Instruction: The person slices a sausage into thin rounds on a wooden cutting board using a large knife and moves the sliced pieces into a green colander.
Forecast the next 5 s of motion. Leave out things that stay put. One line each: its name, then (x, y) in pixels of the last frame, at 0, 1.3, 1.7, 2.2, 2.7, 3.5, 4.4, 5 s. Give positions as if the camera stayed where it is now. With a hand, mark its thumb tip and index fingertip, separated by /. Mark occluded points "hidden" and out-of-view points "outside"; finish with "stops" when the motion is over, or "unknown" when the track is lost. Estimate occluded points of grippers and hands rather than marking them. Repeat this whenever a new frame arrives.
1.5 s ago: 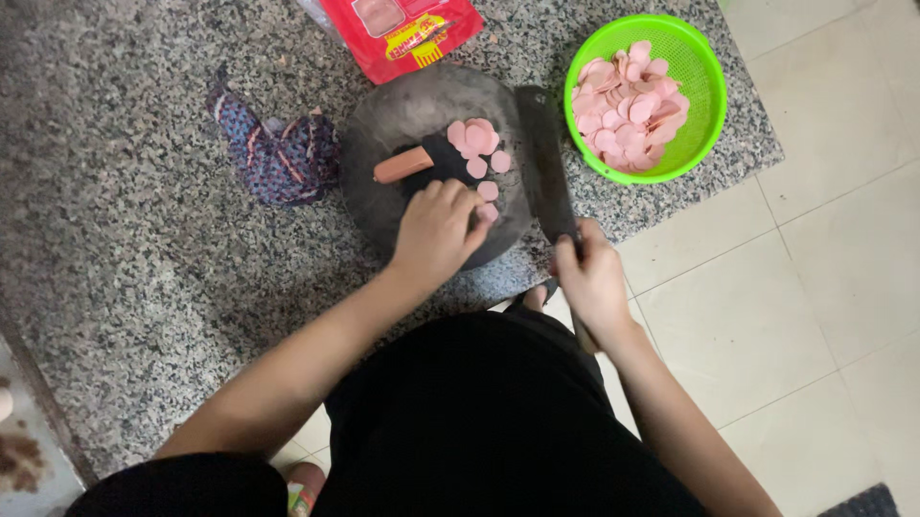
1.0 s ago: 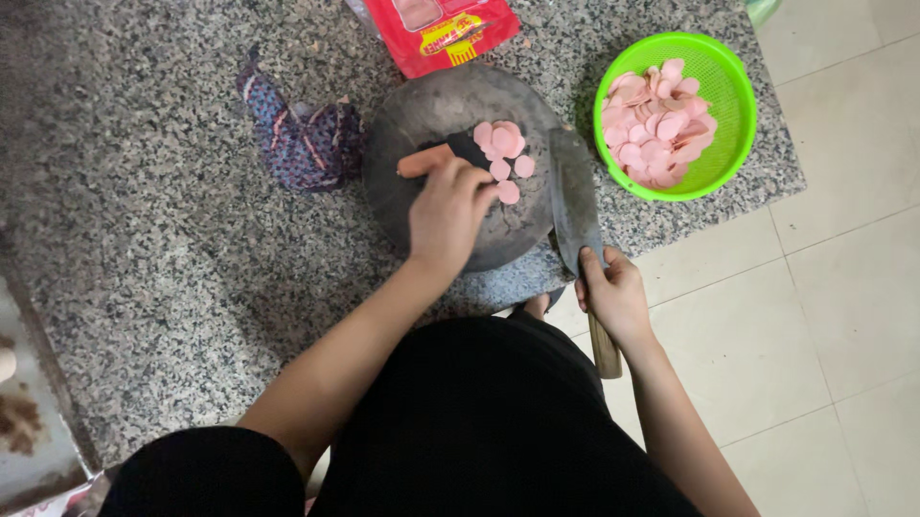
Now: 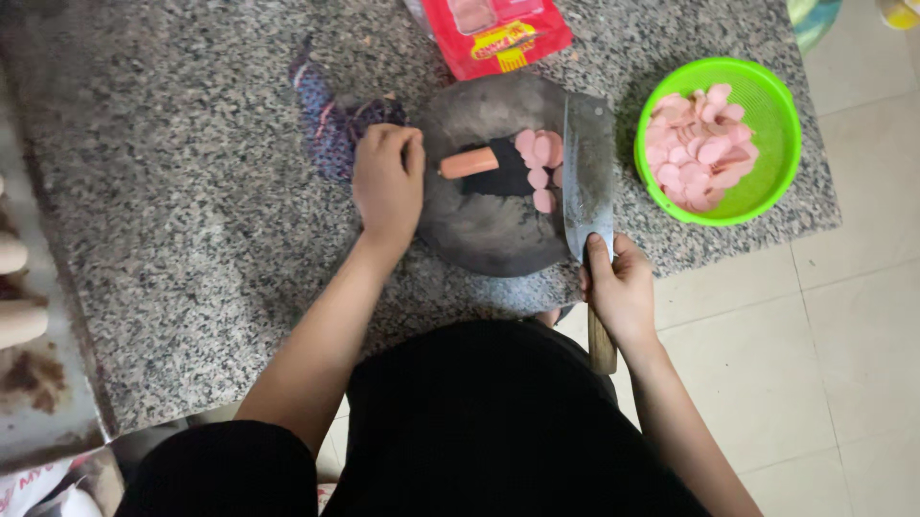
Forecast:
large knife with wooden handle: (591, 223) (616, 242) (616, 256) (584, 265) (586, 249) (576, 239) (675, 284) (608, 211)
bunch of pink sausage slices: (540, 158) (540, 158) (540, 158) (545, 154) (545, 146) (540, 147) (715, 154) hidden
left hand: (417, 138)/(414, 135) (505, 188)/(509, 160) (546, 204)/(540, 181) (544, 200)/(538, 176) (568, 203)/(573, 162) (534, 163)/(536, 137) (697, 219)/(720, 179) (475, 186)/(468, 146)
right hand: (593, 237)/(586, 258) (615, 255)/(615, 276) (618, 273)/(615, 287) (591, 286)/(588, 302) (588, 261)/(588, 282) (580, 253)/(579, 270) (675, 293)/(662, 307) (595, 251)/(598, 227)

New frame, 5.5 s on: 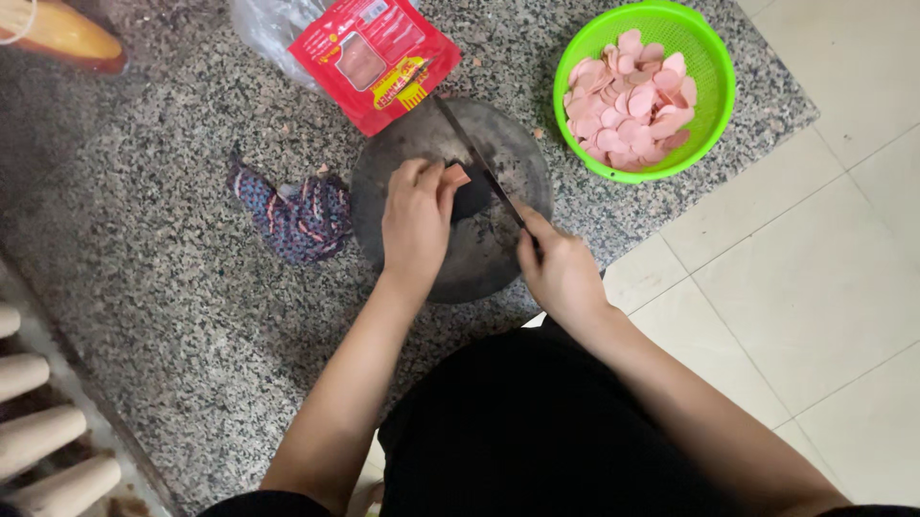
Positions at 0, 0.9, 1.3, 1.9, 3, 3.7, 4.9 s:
large knife with wooden handle: (499, 191) (492, 216) (485, 207) (471, 192) (483, 211) (462, 182) (484, 213)
right hand: (522, 237)/(518, 200) (524, 271)/(516, 229) (515, 253)/(506, 214) (496, 232)/(488, 193) (512, 257)/(503, 215) (486, 223)/(478, 188) (516, 266)/(508, 221)

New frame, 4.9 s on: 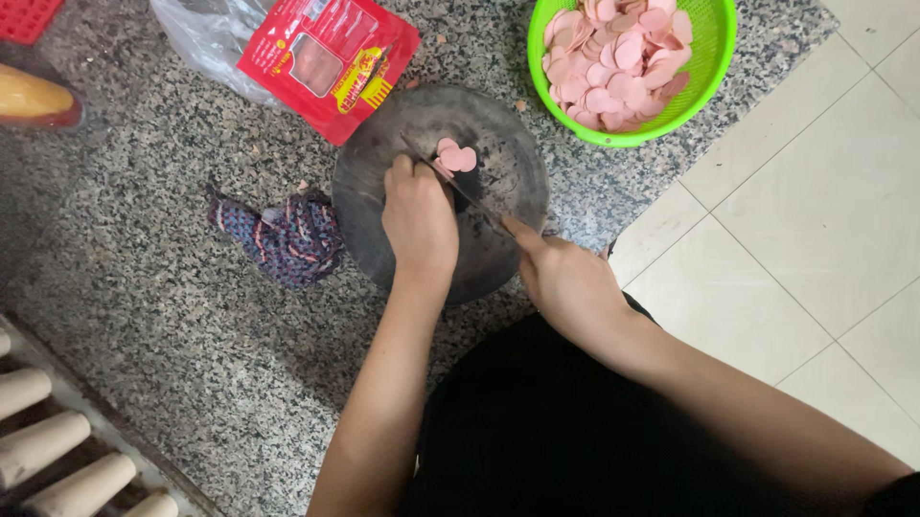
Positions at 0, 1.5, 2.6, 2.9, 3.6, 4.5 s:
large knife with wooden handle: (483, 210) (478, 204) (490, 215) (523, 199) (530, 196) (500, 203)
left hand: (438, 173)/(432, 181) (440, 175)/(430, 182) (439, 177)/(430, 183) (442, 181)/(438, 178) (411, 165)/(404, 144) (425, 203)/(415, 181)
right hand: (526, 261)/(510, 214) (520, 251)/(503, 206) (532, 263)/(516, 223) (553, 248)/(539, 209) (561, 243)/(552, 209) (535, 249)/(521, 218)

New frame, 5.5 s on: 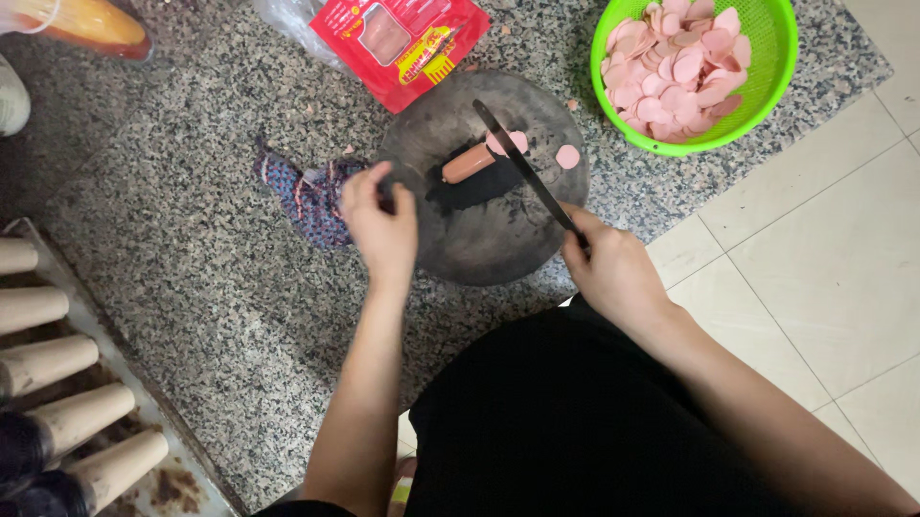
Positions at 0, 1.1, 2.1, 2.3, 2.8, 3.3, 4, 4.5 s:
large knife with wooden handle: (539, 187) (539, 186) (528, 184) (529, 184) (515, 188) (519, 188) (525, 190) (511, 179)
pink sausage piece: (467, 164) (472, 156) (462, 166) (462, 166) (485, 158) (487, 164) (483, 155) (482, 155)
left hand: (398, 185)/(386, 166) (473, 171)/(468, 167) (360, 196)/(351, 199) (366, 194)/(351, 175) (483, 169)/(480, 159) (489, 177)/(485, 161) (482, 165)/(483, 166) (480, 168)/(479, 167)
right hand: (567, 237)/(557, 206) (565, 236)/(559, 207) (556, 237)/(554, 208) (557, 236)/(551, 204) (550, 241)/(542, 192) (554, 238)/(544, 195) (563, 245)/(556, 204) (548, 229)/(538, 190)

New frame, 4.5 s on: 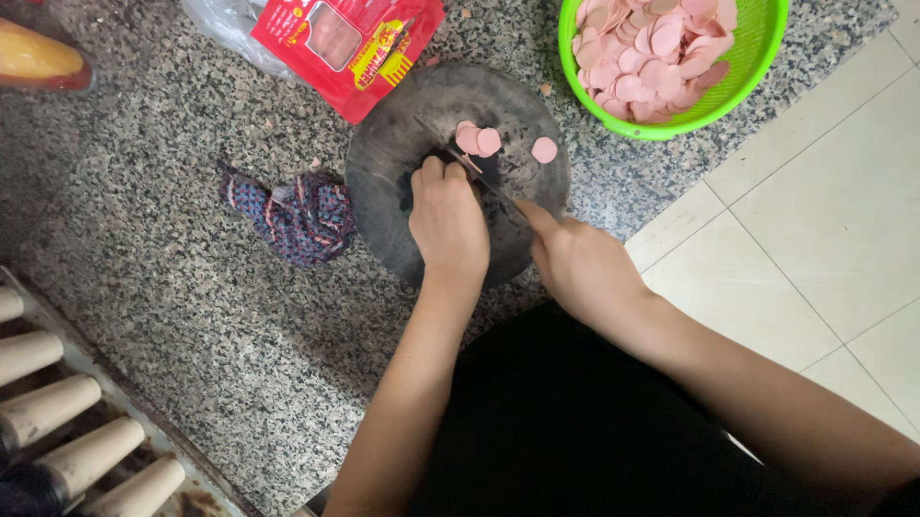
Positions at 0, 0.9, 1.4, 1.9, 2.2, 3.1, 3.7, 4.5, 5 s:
large knife with wooden handle: (497, 192) (515, 210) (485, 179) (515, 206) (515, 210) (518, 213) (494, 193) (515, 202) (521, 213)
right hand: (540, 242)/(527, 201) (562, 265)/(547, 222) (518, 219)/(503, 182) (558, 257)/(544, 217) (562, 265)/(548, 222) (564, 265)/(549, 222) (529, 234)/(516, 196) (552, 243)/(539, 209) (567, 269)/(553, 226)

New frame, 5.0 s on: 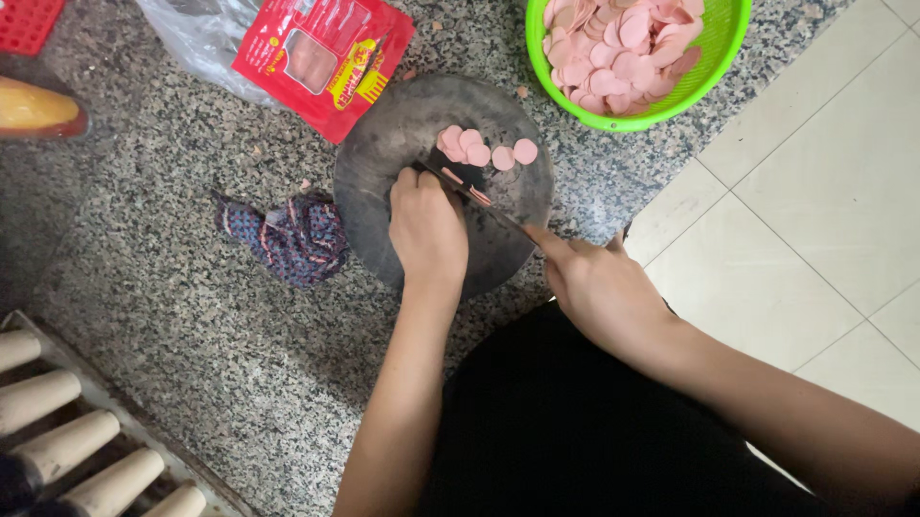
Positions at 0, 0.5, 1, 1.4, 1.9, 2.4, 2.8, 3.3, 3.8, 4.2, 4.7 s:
large knife with wooden handle: (500, 214) (462, 187) (489, 209) (464, 186) (482, 204) (478, 205) (478, 204) (486, 211) (467, 194) (486, 212) (461, 193)
right hand: (551, 265)/(533, 225) (497, 221)/(479, 188) (542, 256)/(523, 217) (496, 221)/(478, 189) (528, 249)/(509, 207) (522, 247)/(500, 206) (524, 246)/(504, 207) (533, 254)/(512, 215) (502, 226)/(483, 196) (536, 258)/(515, 217) (496, 226)/(479, 194)

